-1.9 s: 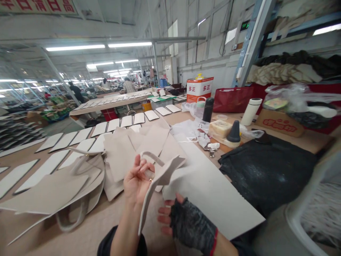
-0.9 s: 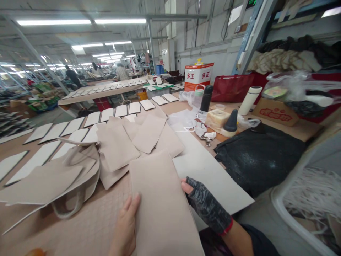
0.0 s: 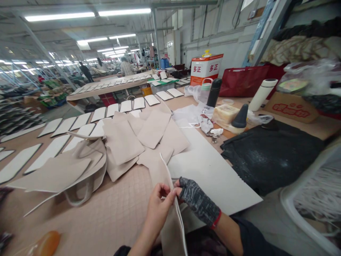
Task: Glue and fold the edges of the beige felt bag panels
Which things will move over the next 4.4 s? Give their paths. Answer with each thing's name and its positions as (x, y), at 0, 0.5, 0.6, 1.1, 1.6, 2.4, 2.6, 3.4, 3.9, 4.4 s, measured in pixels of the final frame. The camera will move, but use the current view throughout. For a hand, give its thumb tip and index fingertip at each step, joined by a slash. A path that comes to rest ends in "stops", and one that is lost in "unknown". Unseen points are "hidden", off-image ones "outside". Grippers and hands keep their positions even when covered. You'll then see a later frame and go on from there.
beige bag panel with handle: (170, 206) (170, 209) (172, 210) (177, 207) (183, 201) (187, 195) stops
left hand: (175, 189)/(169, 193) (172, 188)/(167, 195) (170, 187)/(165, 194) (177, 184)/(174, 192) (157, 177)/(162, 170) (172, 179)/(175, 178) (177, 180)/(180, 178) (183, 178)/(185, 178) (192, 176)/(192, 175) (187, 176)/(185, 177)
right hand: (174, 190)/(174, 192) (174, 189)/(177, 193) (181, 182)/(182, 185) (182, 195)/(186, 192) (197, 183)/(194, 183) unknown

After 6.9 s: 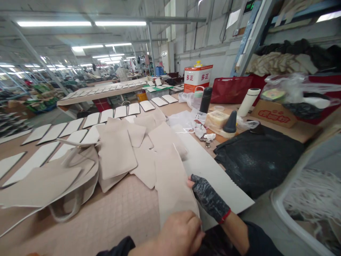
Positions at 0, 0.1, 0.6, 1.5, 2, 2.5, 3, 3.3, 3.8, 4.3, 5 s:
beige felt bag panel: (173, 186) (171, 190) (178, 214) (177, 215) (171, 222) (174, 214) (176, 206) (177, 204) (175, 209) (170, 207) (169, 209)
left hand: (196, 227)/(197, 225) (193, 217)/(197, 212) (178, 192)/(181, 189) (171, 206)/(168, 211) (167, 197)/(166, 200) (158, 186)/(164, 178) (158, 185)/(161, 181) (159, 187)/(163, 183) (173, 189)/(177, 186) (165, 183)/(167, 185) (174, 184)/(176, 186)
right hand: (185, 179)/(187, 185) (185, 185)/(188, 190) (185, 194)/(189, 199) (185, 194)/(190, 198) (178, 214)/(175, 205) (185, 194)/(182, 190) (188, 181)/(185, 180) (189, 179)/(187, 182) (184, 184)/(182, 187) (197, 186)/(189, 176) (187, 185)/(184, 181)

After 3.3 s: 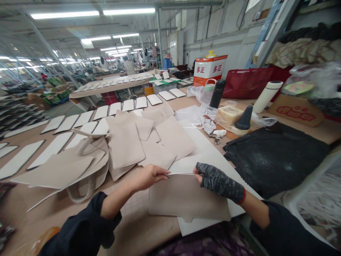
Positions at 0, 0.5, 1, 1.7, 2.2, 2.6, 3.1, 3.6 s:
beige felt bag panel: (186, 197) (183, 201) (177, 199) (176, 201) (178, 208) (182, 211) stops
left hand: (167, 179)/(171, 175) (181, 182)/(184, 179) (173, 176)/(175, 178) (182, 177)/(183, 179) (175, 180)/(175, 184) (167, 175)/(167, 179) (168, 176)/(168, 170) (167, 165)/(165, 173)
right hand: (197, 174)/(196, 176) (192, 178)/(190, 180) (206, 181)/(198, 171) (195, 179)/(192, 175) (191, 181)/(191, 182) (188, 180)/(189, 183) (180, 175)/(182, 181) (177, 176)/(178, 180)

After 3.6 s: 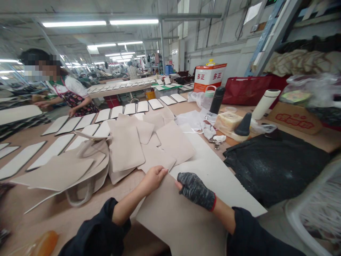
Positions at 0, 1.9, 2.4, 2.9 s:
beige felt bag panel: (175, 143) hidden (199, 169) (214, 196)
left hand: (168, 169)/(165, 177) (168, 175)/(169, 165) (173, 160)/(173, 149) (177, 162)/(173, 151)

